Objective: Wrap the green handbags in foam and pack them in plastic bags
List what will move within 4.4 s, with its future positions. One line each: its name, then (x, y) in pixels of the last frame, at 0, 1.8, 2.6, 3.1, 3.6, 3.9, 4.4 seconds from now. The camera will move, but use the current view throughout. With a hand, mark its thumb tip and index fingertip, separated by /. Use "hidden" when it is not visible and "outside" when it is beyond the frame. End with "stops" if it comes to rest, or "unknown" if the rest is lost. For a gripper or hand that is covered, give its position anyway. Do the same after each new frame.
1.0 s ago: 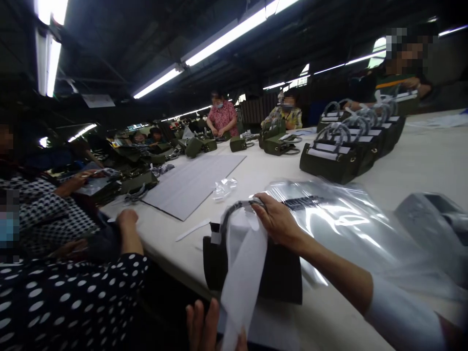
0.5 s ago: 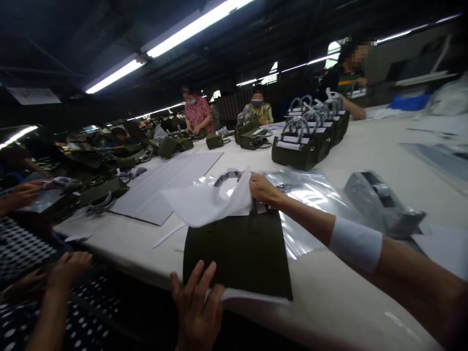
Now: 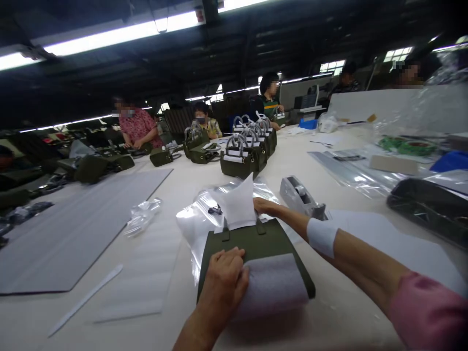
green handbag: (254, 261) (250, 247) (249, 252) (249, 255) (238, 258) (237, 258) (244, 259)
white foam sheet: (252, 249) (261, 236) (254, 241) (249, 243) (248, 244) (246, 241) (251, 245)
piece of clear tape: hidden hidden (319, 202) (296, 234) (273, 253) (276, 263) hidden
left hand: (244, 269)/(248, 271) (279, 264)/(284, 253) unknown
right hand: (243, 197)/(245, 198) (298, 299)/(289, 267) (323, 200)/(326, 202) (304, 229)/(304, 237) (275, 251)/(277, 261) (285, 249)/(283, 253) (319, 255)/(310, 259)

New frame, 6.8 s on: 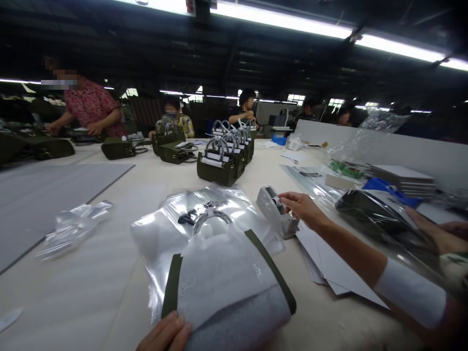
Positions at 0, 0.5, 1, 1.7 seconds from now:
green handbag: hidden hidden (225, 295) (216, 297)
white foam sheet: hidden hidden (227, 293) (216, 283)
piece of clear tape: hidden (296, 215) (294, 229) (190, 333)
right hand: (278, 203)/(275, 203) (299, 214)/(301, 216) (293, 231)/(297, 235) (193, 318)/(190, 345)

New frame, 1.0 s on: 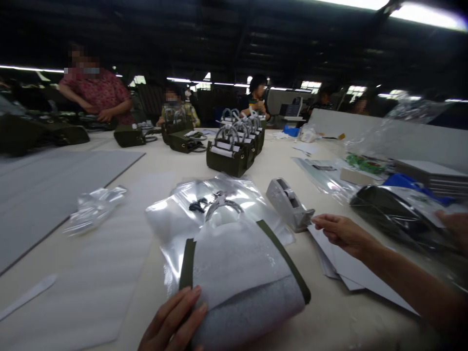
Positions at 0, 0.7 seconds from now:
white foam sheet: (241, 276) (232, 266)
piece of clear tape: (310, 220) (209, 309)
left hand: (195, 337)/(205, 311) (189, 350)/(209, 314)
right hand: (309, 222)/(312, 226) (211, 296)/(209, 320)

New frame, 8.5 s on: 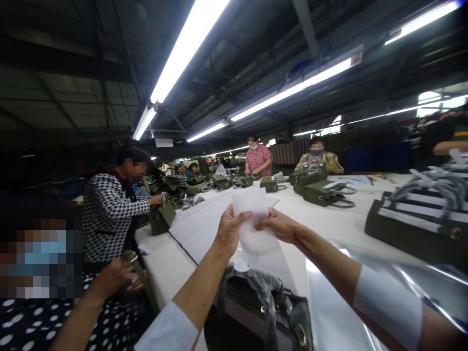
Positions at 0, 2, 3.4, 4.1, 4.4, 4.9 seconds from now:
green handbag: (260, 312) outside outside (283, 347) outside (285, 322)
white foam sheet: (256, 224) (249, 270) outside outside outside (258, 260)
left hand: (252, 212)/(245, 200) (256, 284)/(245, 266) unknown
right hand: (259, 230)/(253, 227) (258, 280)/(259, 247) (263, 337)/(256, 342) outside outside (290, 301)/(271, 286)

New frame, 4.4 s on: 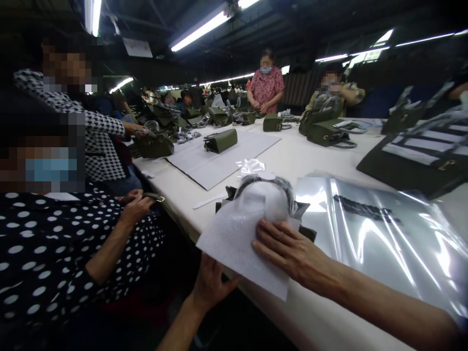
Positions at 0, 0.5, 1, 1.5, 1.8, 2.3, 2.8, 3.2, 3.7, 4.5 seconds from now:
green handbag: (267, 234) (286, 216) (443, 341) (467, 344) outside outside outside outside (433, 278) (419, 327)
white foam sheet: (247, 239) (275, 173) (451, 299) outside (446, 272) (448, 248) (440, 241) (437, 246) (434, 258) (416, 275)
left hand: (236, 262)/(233, 248) (259, 237)/(264, 238) (390, 324)/(405, 335) (461, 291)/outside (415, 289)/(430, 282) (457, 256)/(411, 256) outside (435, 261)/(460, 252) outside (463, 342)/outside
right hand: (273, 259)/(253, 245) (298, 190)/(281, 181) (464, 320)/(416, 287) outside/(439, 306) outside outside/(462, 287) (439, 290)/(419, 253) (438, 295)/(410, 246) outside/(455, 327) outside

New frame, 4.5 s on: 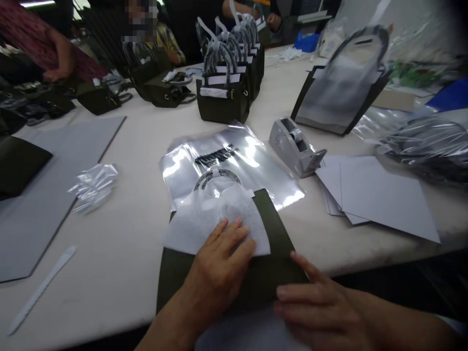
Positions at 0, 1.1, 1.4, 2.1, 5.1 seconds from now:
green handbag: (230, 263) (230, 265) (224, 267) (222, 260) (220, 232)
white foam sheet: (217, 224) (215, 226) (222, 233) (234, 238) (212, 215)
left hand: (244, 254)/(256, 247) (250, 255)/(262, 248) (257, 268)/(265, 256) (266, 281)/(270, 260) (233, 250)/(235, 235)
right hand: (306, 337)/(293, 330) (281, 274)/(290, 285) (276, 259)/(285, 266) (282, 244)/(277, 234) (261, 269)/(254, 249)

